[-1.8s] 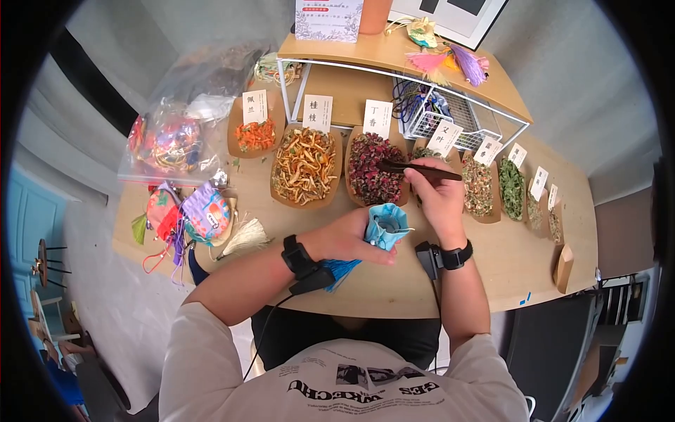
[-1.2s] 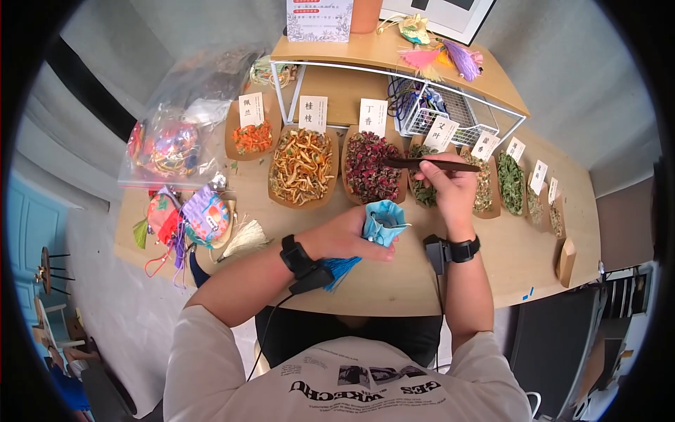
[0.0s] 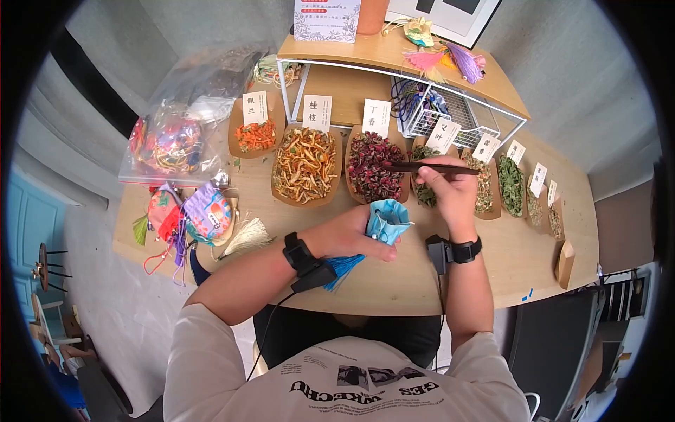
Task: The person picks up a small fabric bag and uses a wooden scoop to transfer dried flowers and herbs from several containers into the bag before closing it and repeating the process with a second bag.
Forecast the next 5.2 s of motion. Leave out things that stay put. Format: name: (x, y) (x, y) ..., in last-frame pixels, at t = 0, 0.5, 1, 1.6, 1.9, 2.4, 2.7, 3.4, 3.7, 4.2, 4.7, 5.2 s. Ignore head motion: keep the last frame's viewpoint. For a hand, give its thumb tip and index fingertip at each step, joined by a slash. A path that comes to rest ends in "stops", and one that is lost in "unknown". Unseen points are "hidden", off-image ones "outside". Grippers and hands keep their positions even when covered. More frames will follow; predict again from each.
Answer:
light blue fabric pouch with tassels: (386, 223) (386, 222) (387, 223) (386, 220) (387, 221) (386, 219) (386, 221) (386, 217) (386, 227) (388, 236) (386, 221) (387, 227)
dark wooden tongs: (431, 168) (429, 166) (413, 172) (434, 167) (421, 170) (443, 180) (438, 170) (447, 176) (425, 168) (387, 170) (430, 180) (395, 173)
left hand: (394, 258)/(402, 234) (394, 255)/(402, 230) (395, 257)/(401, 235) (392, 251)/(399, 228) (394, 254)/(400, 234) (392, 250)/(399, 227) (394, 252)/(400, 229) (392, 249)/(399, 227) (393, 258)/(399, 236) (386, 272)/(398, 251) (392, 254)/(396, 239) (391, 261)/(398, 243)
right hand: (423, 170)/(423, 163) (422, 169)/(424, 161) (403, 175)/(405, 169) (428, 172)/(429, 163) (409, 171)/(410, 165) (443, 183)/(440, 173) (430, 171)/(431, 163) (449, 175)/(447, 167) (419, 172)/(419, 159) (378, 176)/(378, 166) (439, 175)/(438, 166) (387, 180)/(387, 168)

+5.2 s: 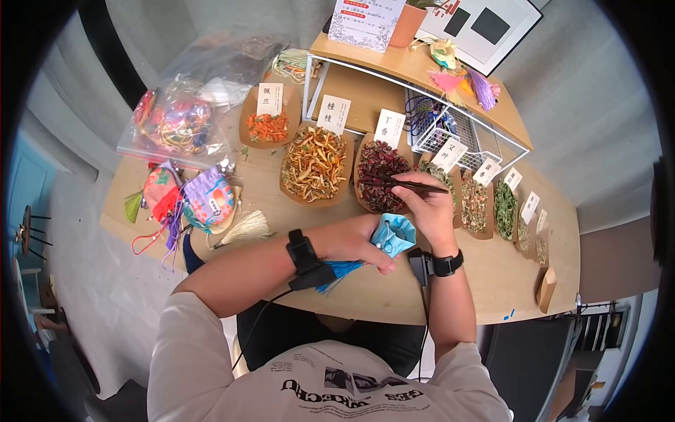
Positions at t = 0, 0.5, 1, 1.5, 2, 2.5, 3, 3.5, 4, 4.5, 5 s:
dark wooden tongs: (405, 185) (420, 181) (419, 182) (447, 199) (417, 185) (412, 186) (415, 187) (430, 184) (434, 189) (447, 187) (434, 175)
left hand: (393, 269)/(400, 252) (396, 265)/(402, 250) (396, 264)/(401, 252) (398, 255)/(400, 246) (396, 261)/(400, 248) (396, 262)/(399, 248) (396, 262)/(400, 248) (397, 261)/(401, 248) (399, 257)/(402, 240) stops
right hand: (396, 190)/(398, 179) (412, 185)/(414, 175) (410, 186)/(412, 177) (450, 201)/(450, 191) (406, 191)/(410, 181) (401, 190)/(405, 181) (404, 191)/(409, 183) (422, 185)/(424, 177) (425, 191)/(429, 183) (445, 187)/(447, 179) (423, 178)/(427, 168)

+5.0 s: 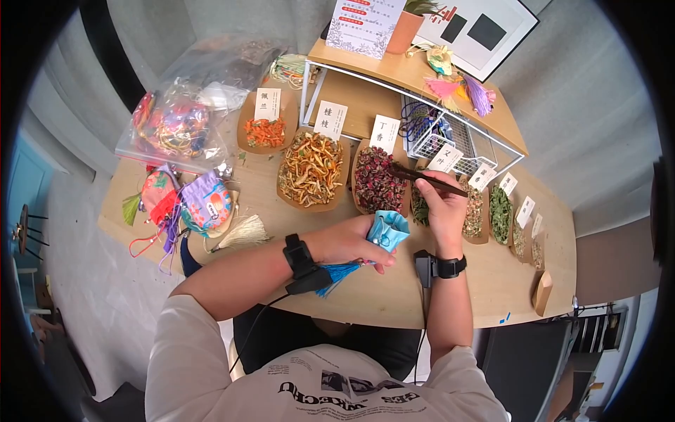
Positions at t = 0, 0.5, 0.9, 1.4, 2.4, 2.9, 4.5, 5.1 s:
dark wooden tongs: (429, 180) (432, 183) (435, 186) (424, 189) (428, 188) (440, 204) (447, 179) (445, 179)
right hand: (419, 183)/(422, 173) (423, 184)/(425, 176) (433, 191)/(434, 180) (415, 191)/(417, 182) (418, 189)/(421, 182) (446, 204)/(445, 193) (438, 181)/(444, 172) (439, 179)/(441, 175)

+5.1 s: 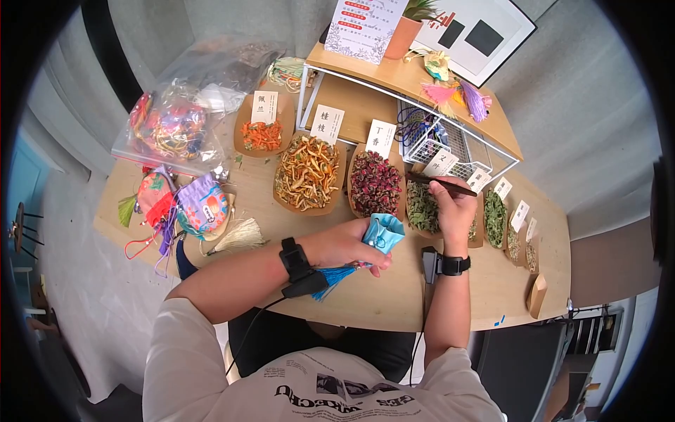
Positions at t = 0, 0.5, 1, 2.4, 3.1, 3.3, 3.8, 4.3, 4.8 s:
dark wooden tongs: (441, 184) (442, 198) (435, 178) (419, 184) (437, 188) (433, 186) (429, 183) (422, 187) (430, 185)
right hand: (434, 184)/(436, 179) (448, 200)/(448, 189) (426, 178)/(429, 173) (411, 186)/(415, 179) (436, 190)/(436, 185) (427, 184)/(430, 180) (423, 184)/(424, 179) (413, 189)/(417, 182) (423, 186)/(425, 182)

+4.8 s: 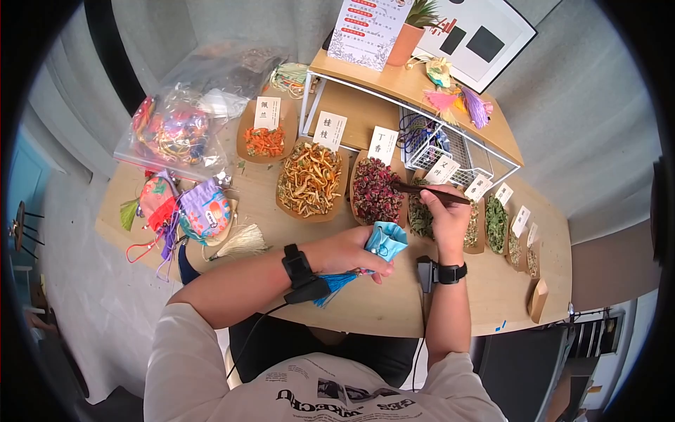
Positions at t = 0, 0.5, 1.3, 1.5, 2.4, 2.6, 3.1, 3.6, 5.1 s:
light blue fabric pouch with tassels: (386, 242) (385, 239) (386, 242) (385, 242) (387, 273) (388, 264) (388, 260) (388, 263) (385, 246)
dark wooden tongs: (431, 192) (432, 190) (432, 184) (431, 213) (410, 206) (420, 203) (432, 208) (423, 210) (436, 218)
left hand: (392, 268)/(396, 254) (392, 266)/(394, 253) (391, 273)/(394, 258) (390, 273)/(393, 257) (381, 308)/(393, 290) (385, 300)/(393, 282) (387, 290)/(394, 273) (384, 296)/(392, 280) (392, 277)/(396, 261)
right hand: (425, 193)/(427, 188) (430, 191)/(430, 184) (431, 185)/(431, 180) (437, 211)/(435, 202) (401, 213)/(404, 202) (414, 207)/(415, 199) (425, 215)/(429, 203) (415, 217)/(417, 206) (439, 218)/(439, 206)

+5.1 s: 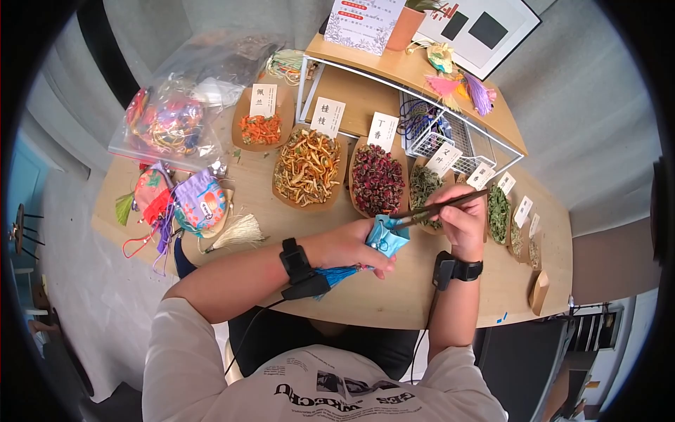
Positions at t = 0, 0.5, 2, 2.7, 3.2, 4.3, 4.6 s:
dark wooden tongs: (439, 207) (407, 197) (415, 193) (437, 199) (419, 192) (432, 185) (436, 197)
left hand: (393, 268)/(397, 251) (389, 277)/(396, 259) (390, 270)/(398, 252) (393, 258)/(398, 237) (391, 265)/(398, 247) (393, 261)/(398, 242) (393, 257)/(398, 237)
right hand: (442, 207)/(441, 195) (399, 204)/(399, 192) (405, 198)/(407, 189) (437, 201)/(437, 191) (412, 197)/(413, 187) (423, 188)/(424, 181) (440, 195)/(440, 186)

